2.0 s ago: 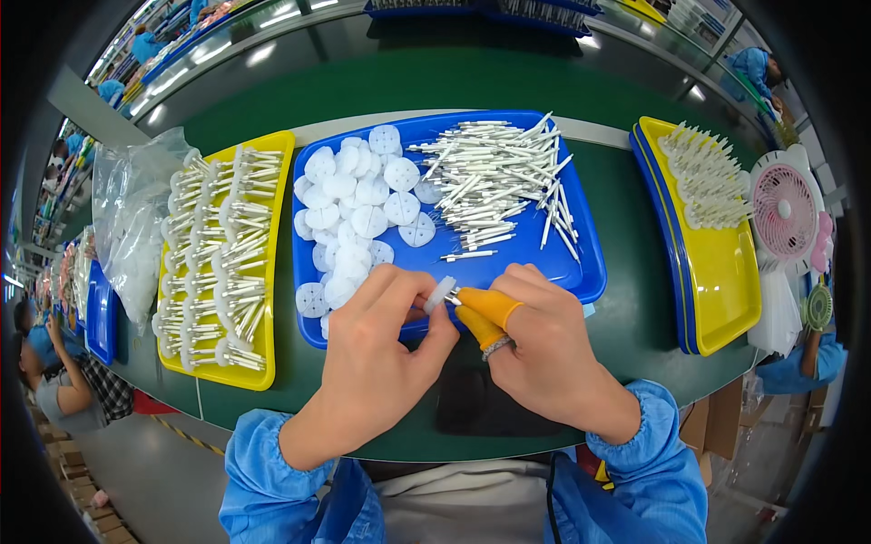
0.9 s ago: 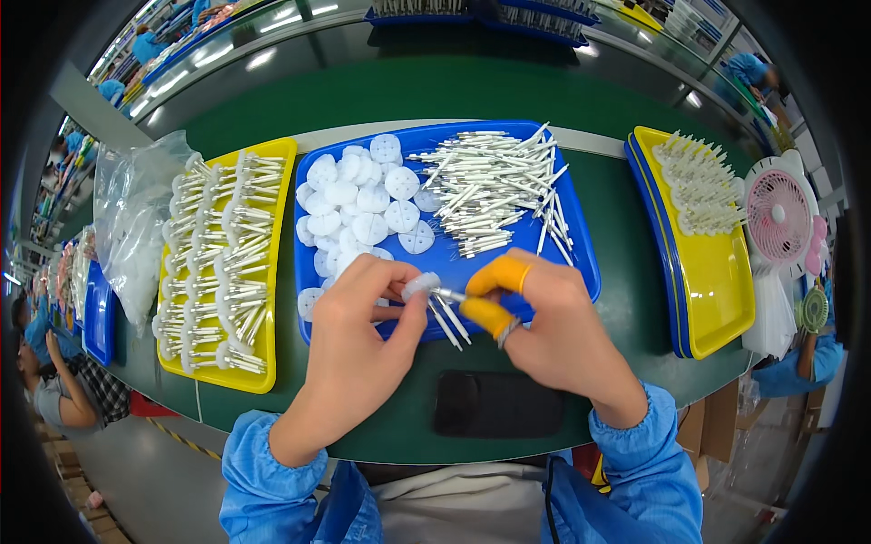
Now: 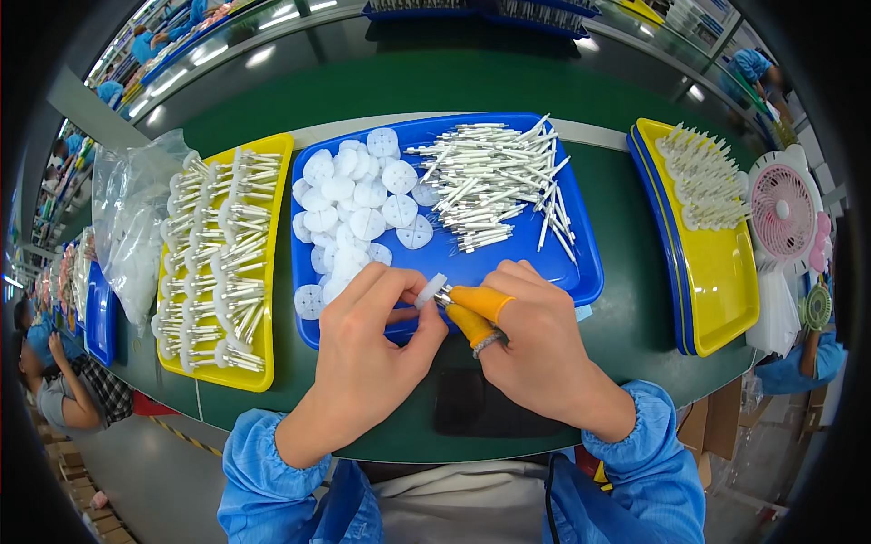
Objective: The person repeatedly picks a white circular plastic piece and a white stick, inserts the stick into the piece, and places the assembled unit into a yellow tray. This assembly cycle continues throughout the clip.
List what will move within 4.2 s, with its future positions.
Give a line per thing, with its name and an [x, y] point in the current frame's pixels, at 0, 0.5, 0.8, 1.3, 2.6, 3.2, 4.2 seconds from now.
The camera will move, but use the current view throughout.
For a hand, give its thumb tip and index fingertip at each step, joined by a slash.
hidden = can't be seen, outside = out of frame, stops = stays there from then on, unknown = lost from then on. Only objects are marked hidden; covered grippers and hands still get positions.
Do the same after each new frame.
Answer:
white plastic disc: [430, 291] [415, 277] [420, 280] [430, 288] [386, 256] [158, 248] hidden
white stick with metal tip: hidden hidden [485, 258] [451, 306] hidden hidden hidden
left hand: [424, 305]/[422, 291] [416, 290]/[413, 273] [419, 291]/[416, 274] [424, 299]/[423, 286] [389, 277]/[381, 263] [158, 250]/[155, 251] [341, 303]/[328, 285]
right hand: [481, 339]/[464, 318] [490, 289]/[476, 267] [516, 269]/[504, 252] [499, 341]/[462, 304] [497, 268]/[485, 245] [525, 264]/[512, 250] [506, 290]/[486, 260]

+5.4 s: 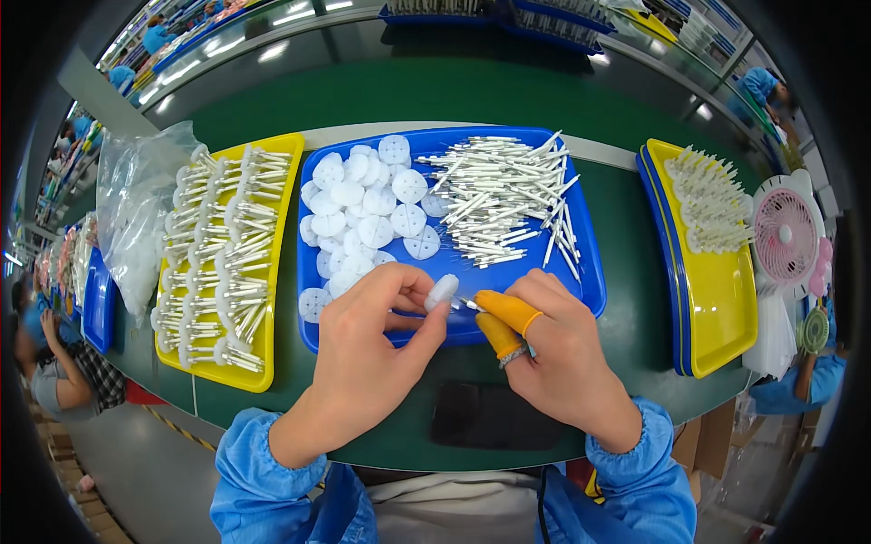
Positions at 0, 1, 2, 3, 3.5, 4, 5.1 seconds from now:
white plastic disc: [441, 291] [447, 309] [440, 297] [433, 292] [438, 298] [436, 298] [425, 292]
white stick with metal tip: [472, 305] [458, 316] [478, 324] [465, 321] hidden hidden hidden
left hand: [440, 306]/[430, 294] [443, 329]/[444, 311] [439, 311]/[440, 294] [432, 303]/[429, 289] [434, 311]/[435, 296] [437, 312]/[431, 297] [425, 299]/[422, 285]
right hand: [505, 357]/[494, 325] [483, 354]/[469, 325] [513, 348]/[484, 302] [511, 287]/[500, 268] [500, 339]/[470, 298] [505, 341]/[474, 303] [512, 278]/[502, 257]

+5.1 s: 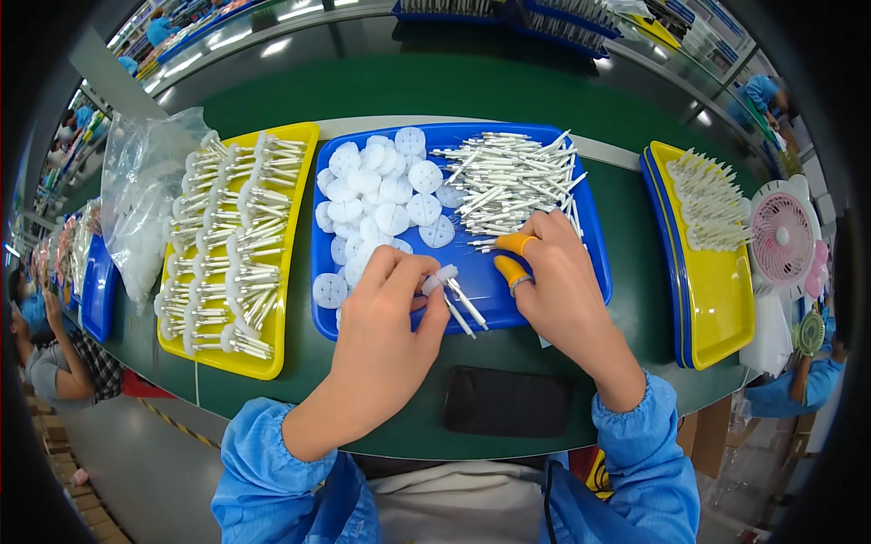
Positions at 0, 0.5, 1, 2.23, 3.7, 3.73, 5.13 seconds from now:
white stick with metal tip: hidden [497, 255] [467, 304] hidden hidden hidden hidden
left hand: [438, 287]/[435, 273] [443, 284]/[429, 270] [444, 297]/[444, 281] [442, 304]/[435, 290] [317, 272]/[310, 258] [334, 273]/[326, 257] [458, 306]/[454, 289]
right hand: [520, 270]/[511, 249] [527, 273]/[515, 254] [510, 337]/[478, 303] [484, 327]/[480, 316] [527, 280]/[517, 252] [526, 282]/[517, 254] [513, 348]/[503, 316]

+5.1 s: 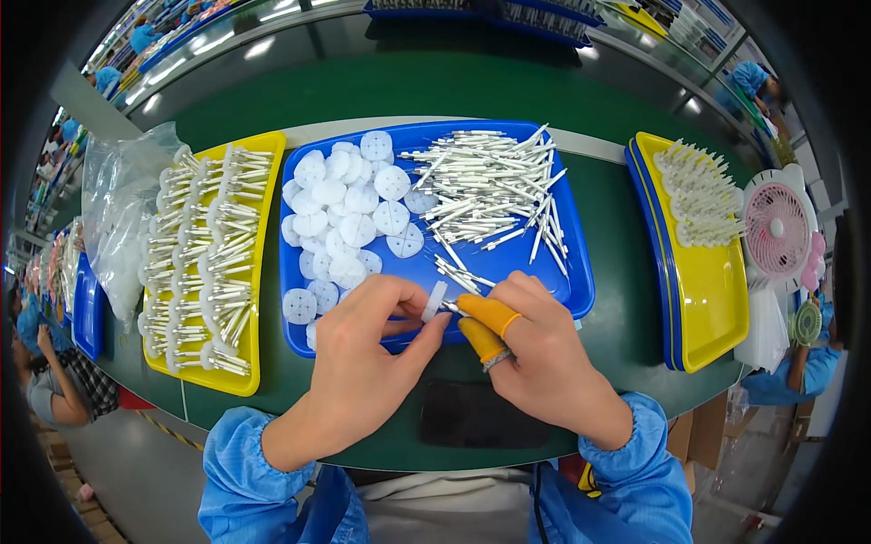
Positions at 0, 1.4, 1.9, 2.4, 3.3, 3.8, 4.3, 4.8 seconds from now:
white plastic disc: [434, 301] [426, 300] [425, 299] [434, 303] [388, 269] [411, 287] [422, 297] [431, 304]
white stick with metal tip: [456, 309] [455, 340] [459, 328] hidden hidden hidden hidden hidden
white stick with metal tip: hidden hidden hidden hidden hidden [465, 274] [453, 309] [447, 309]
left hand: [431, 317]/[426, 300] [424, 313]/[432, 290] [428, 311]/[427, 292] [430, 320]/[425, 304] [390, 280]/[387, 261] [413, 297]/[410, 279] [422, 307]/[420, 293] [430, 318]/[421, 304]
right hand: [492, 358]/[479, 326] [502, 353]/[462, 311] [501, 356]/[477, 316] [488, 355]/[468, 324] [479, 298]/[472, 281] [492, 305]/[481, 280] [492, 340]/[461, 308] [484, 347]/[460, 318]

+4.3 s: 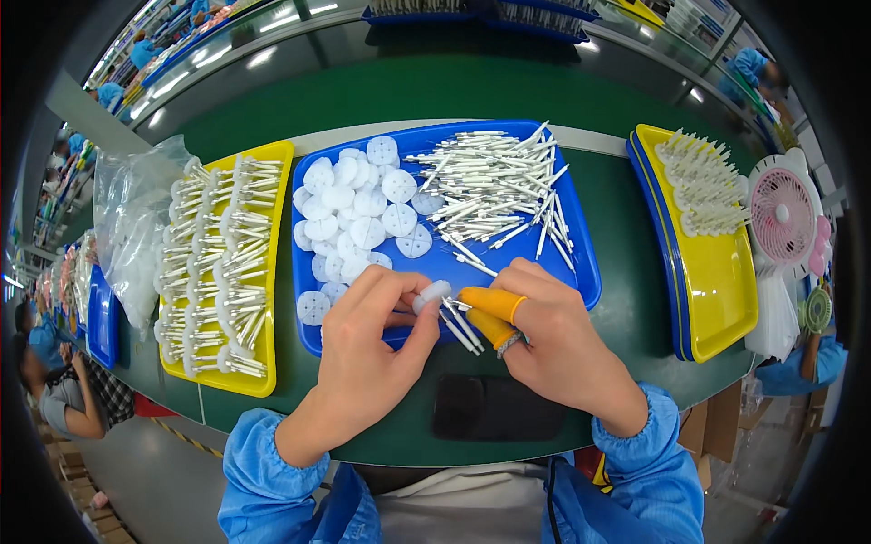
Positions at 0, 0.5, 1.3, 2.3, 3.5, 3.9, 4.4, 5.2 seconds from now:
white plastic disc: [431, 295] [440, 302] [415, 285] [425, 290] [307, 267] [163, 311] hidden hidden
white stick with metal tip: hidden hidden [468, 259] [458, 296] hidden hidden hidden hidden
white stick with metal tip: hidden hidden hidden hidden hidden [497, 257] [493, 265] [469, 302]
left hand: [431, 305]/[429, 292] [439, 315]/[430, 302] [416, 299]/[411, 280] [426, 306]/[420, 290] [305, 274]/[294, 265] [163, 307]/[157, 304] [255, 305]/[245, 288] [439, 294]/[441, 261]
right hand: [501, 335]/[468, 304] [493, 342]/[469, 314] [497, 299]/[475, 276] [500, 333]/[471, 299] [495, 256]/[497, 244] [525, 280]/[512, 254] [512, 286]/[499, 261] [501, 335]/[469, 296]

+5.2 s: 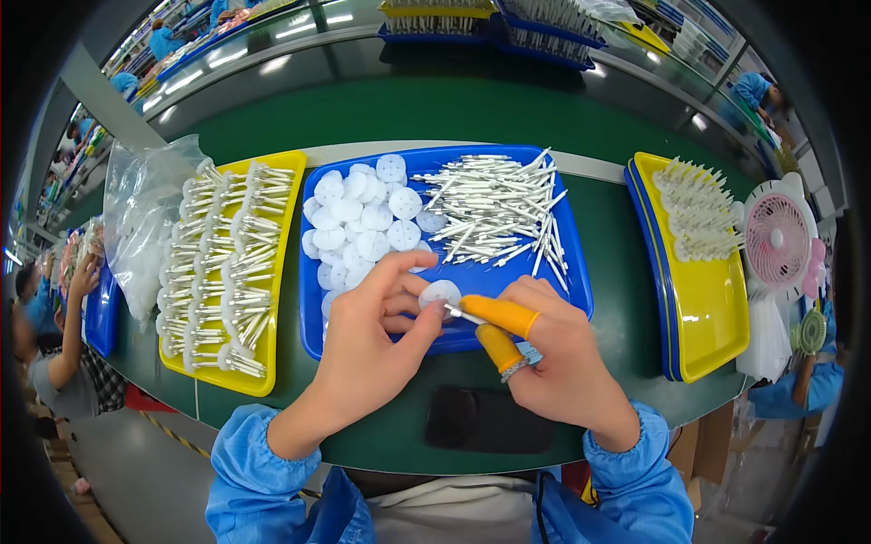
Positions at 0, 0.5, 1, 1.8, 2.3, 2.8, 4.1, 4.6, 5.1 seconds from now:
white plastic disc: [440, 296] [433, 303] [439, 310] [424, 299] [433, 306] [432, 307] [415, 297] [430, 307] [436, 314]
white stick with metal tip: [467, 316] [459, 316] [456, 318] [454, 326] [463, 343] hidden hidden hidden hidden
white stick with metal tip: hidden hidden hidden hidden hidden hidden [461, 277] [455, 313] [448, 319]
left hand: [438, 307]/[442, 276] [432, 318]/[433, 297] [437, 325]/[433, 310] [418, 311]/[419, 297] [430, 317]/[434, 302] [431, 320]/[425, 306] [415, 307]/[411, 294] [426, 319]/[429, 302] [431, 328]/[428, 309]
right hand: [496, 348]/[467, 309] [498, 355]/[473, 317] [486, 360]/[469, 330] [535, 283]/[525, 268] [494, 355]/[457, 322] [491, 352]/[472, 321] [487, 315]/[470, 286] [498, 353]/[470, 317] [474, 367]/[464, 338]

